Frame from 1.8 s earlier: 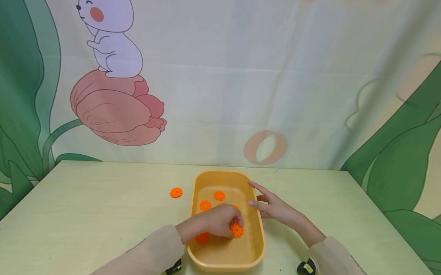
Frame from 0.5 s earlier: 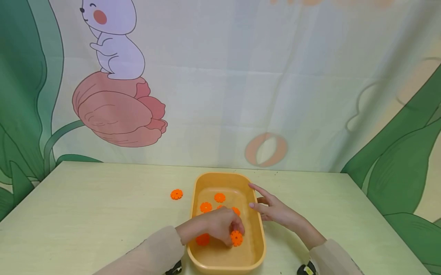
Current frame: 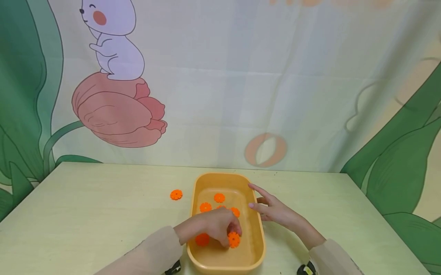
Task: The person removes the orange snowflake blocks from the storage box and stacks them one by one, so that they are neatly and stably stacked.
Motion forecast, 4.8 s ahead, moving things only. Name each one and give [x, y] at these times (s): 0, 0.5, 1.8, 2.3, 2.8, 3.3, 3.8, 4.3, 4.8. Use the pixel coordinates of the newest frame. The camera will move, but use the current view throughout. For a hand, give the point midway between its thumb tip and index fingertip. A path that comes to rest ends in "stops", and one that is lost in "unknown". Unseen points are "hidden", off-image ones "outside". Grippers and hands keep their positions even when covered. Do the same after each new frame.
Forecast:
orange snowflake block: [234, 240] [233, 242] [201, 196] [185, 187] [177, 187] [177, 190] [177, 192] stops
left hand: [233, 234] [232, 236] [206, 193] [191, 184] [183, 183] [183, 185] [183, 188] [182, 189] [189, 188]

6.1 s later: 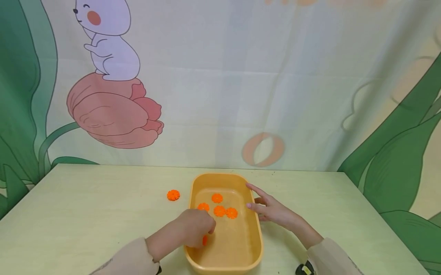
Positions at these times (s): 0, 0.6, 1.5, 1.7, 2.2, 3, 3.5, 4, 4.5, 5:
orange snowflake block: [203, 241] [204, 242] [207, 241] [209, 240] [204, 218] [180, 193] [173, 189] [171, 188] [173, 190] [174, 192]
left hand: [206, 230] [203, 230] [207, 235] [208, 233] [206, 215] [186, 191] [180, 187] [178, 185] [179, 187] [179, 188]

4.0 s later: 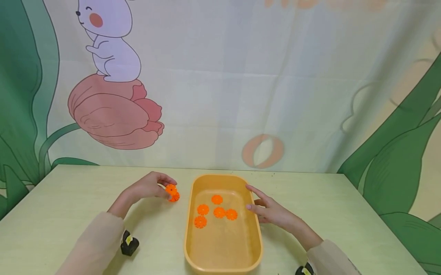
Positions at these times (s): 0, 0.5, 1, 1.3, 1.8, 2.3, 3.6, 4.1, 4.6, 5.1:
orange snowflake block: [171, 189] [173, 191] [174, 193] [185, 202] [185, 202] [187, 199] [182, 200] [176, 193] [173, 189] [171, 190]
left hand: [177, 186] [179, 188] [179, 189] [178, 189] [188, 193] [190, 196] [188, 197] [179, 188] [177, 185] [177, 184]

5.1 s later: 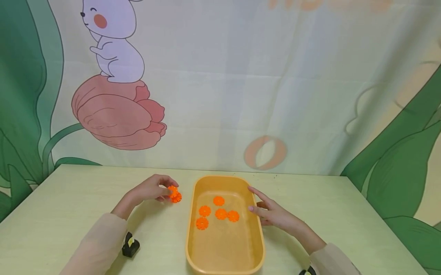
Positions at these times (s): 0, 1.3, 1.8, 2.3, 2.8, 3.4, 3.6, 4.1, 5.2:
orange snowflake block: [221, 214] [221, 214] [221, 214] [221, 214] [221, 214] [221, 214] [221, 214] [221, 214] [216, 199]
left hand: [179, 185] [183, 191] [183, 193] [186, 185] [210, 197] [224, 204] [223, 205] [221, 210] [219, 197]

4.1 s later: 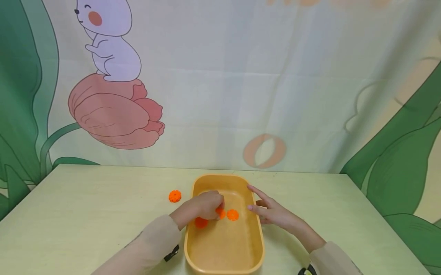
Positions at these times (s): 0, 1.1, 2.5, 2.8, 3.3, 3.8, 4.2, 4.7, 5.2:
orange snowflake block: [220, 213] [215, 198] [175, 189] [176, 191] [175, 194] stops
orange snowflake block: [233, 215] [233, 215] [233, 215] [233, 215] [233, 215] [233, 215] [233, 215] [233, 215] [230, 223]
left hand: [220, 209] [218, 196] [182, 185] [183, 187] [182, 191] [196, 184] [227, 200] [232, 208] [229, 219]

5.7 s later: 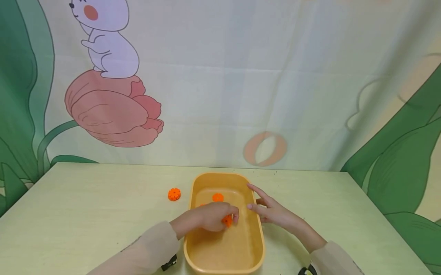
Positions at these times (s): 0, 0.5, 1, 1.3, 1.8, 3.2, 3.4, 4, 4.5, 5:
orange snowflake block: [227, 220] [226, 219] [209, 196] [192, 186] [175, 183] [174, 192] stops
left hand: [228, 217] [227, 215] [214, 194] [199, 185] [183, 180] [181, 188] [182, 183] [197, 192] [210, 209] [204, 214]

